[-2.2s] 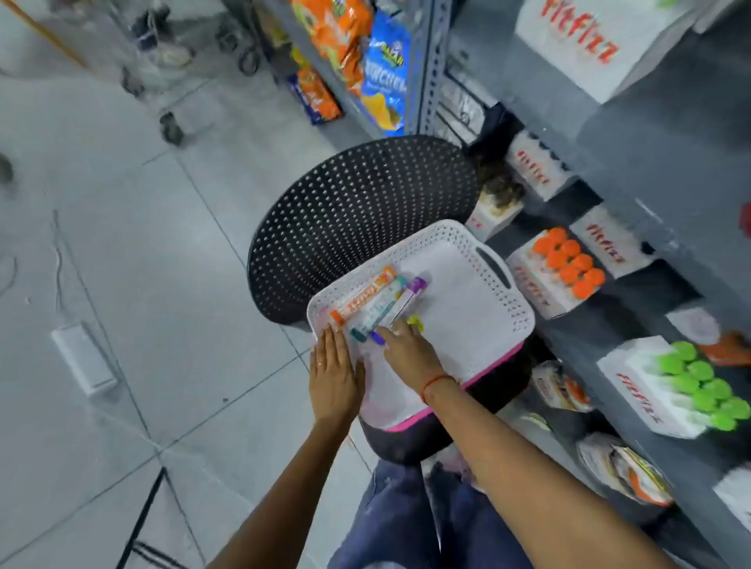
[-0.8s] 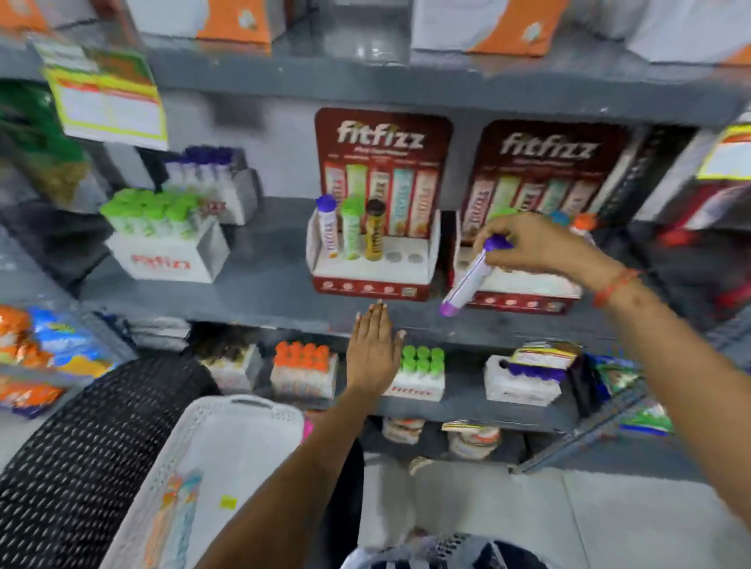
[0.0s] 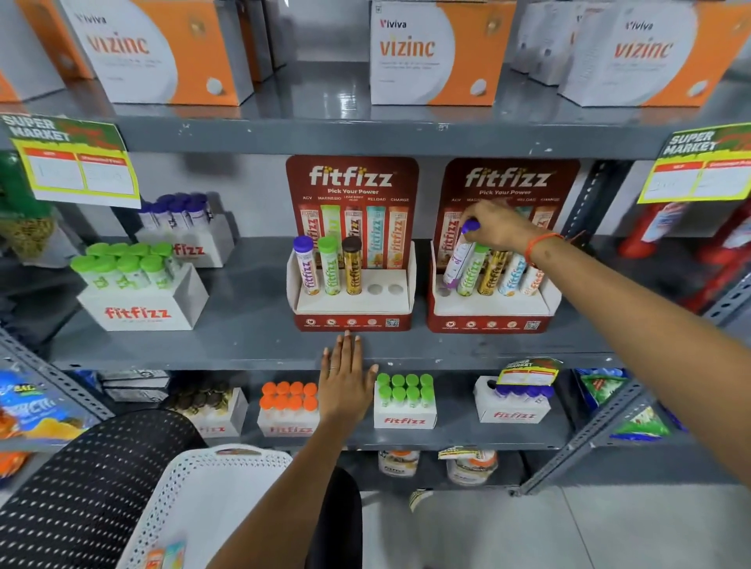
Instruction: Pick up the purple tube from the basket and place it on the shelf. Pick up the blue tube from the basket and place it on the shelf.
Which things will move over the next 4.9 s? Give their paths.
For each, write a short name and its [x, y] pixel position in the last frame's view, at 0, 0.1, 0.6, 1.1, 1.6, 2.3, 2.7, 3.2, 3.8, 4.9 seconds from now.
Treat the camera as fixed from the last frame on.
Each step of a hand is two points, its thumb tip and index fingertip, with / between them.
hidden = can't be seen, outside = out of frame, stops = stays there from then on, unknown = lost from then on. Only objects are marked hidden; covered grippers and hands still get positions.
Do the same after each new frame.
purple-capped tube: [460, 256] [457, 262] [455, 257] [453, 262] [450, 260] [445, 270] stops
blue-capped tube: [174, 557] [174, 557] [174, 557] [174, 557] [174, 557] [174, 557] [174, 557] outside [290, 417] [394, 250]
left hand: [373, 363]/[353, 334] [374, 363]/[354, 335] [376, 364]/[355, 334] [375, 362]/[355, 334] [374, 364]/[355, 336] [348, 364]/[325, 341] [192, 558]/[152, 560] outside [233, 499]/[194, 486] [329, 364]/[297, 342]
right hand: [463, 237]/[463, 228] [462, 231]/[462, 229] [465, 240]/[458, 227] [454, 245]/[453, 228] [455, 242]/[450, 223] [377, 292]/[377, 267] [219, 502]/[212, 486] outside [296, 421]/[291, 404] [396, 233]/[394, 230]

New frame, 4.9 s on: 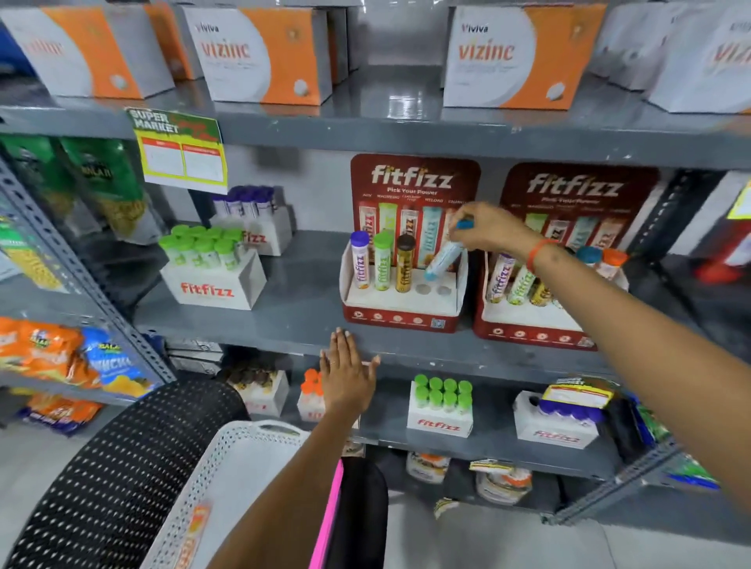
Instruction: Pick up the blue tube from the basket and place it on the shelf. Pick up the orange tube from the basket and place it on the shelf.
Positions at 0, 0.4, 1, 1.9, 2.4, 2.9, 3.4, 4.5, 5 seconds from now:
blue-capped tube: [448, 251] [439, 256] [432, 259] [428, 265] stops
orange-capped tube: [192, 539] [192, 539] [192, 539] [192, 539] [192, 539] [192, 539] [207, 535] [456, 264] [459, 261]
left hand: [373, 356]/[344, 332] [374, 356]/[346, 331] [377, 358]/[348, 332] [378, 358]/[348, 331] [328, 385]/[317, 367] outside outside [374, 333]/[338, 315] [374, 333]/[338, 315]
right hand: [453, 234]/[451, 231] [449, 240]/[440, 227] [445, 244]/[430, 233] [438, 253]/[429, 238] [332, 342]/[327, 328] [192, 563]/[178, 554] [200, 550]/[185, 556] [455, 244]/[460, 237] [472, 240]/[453, 230]

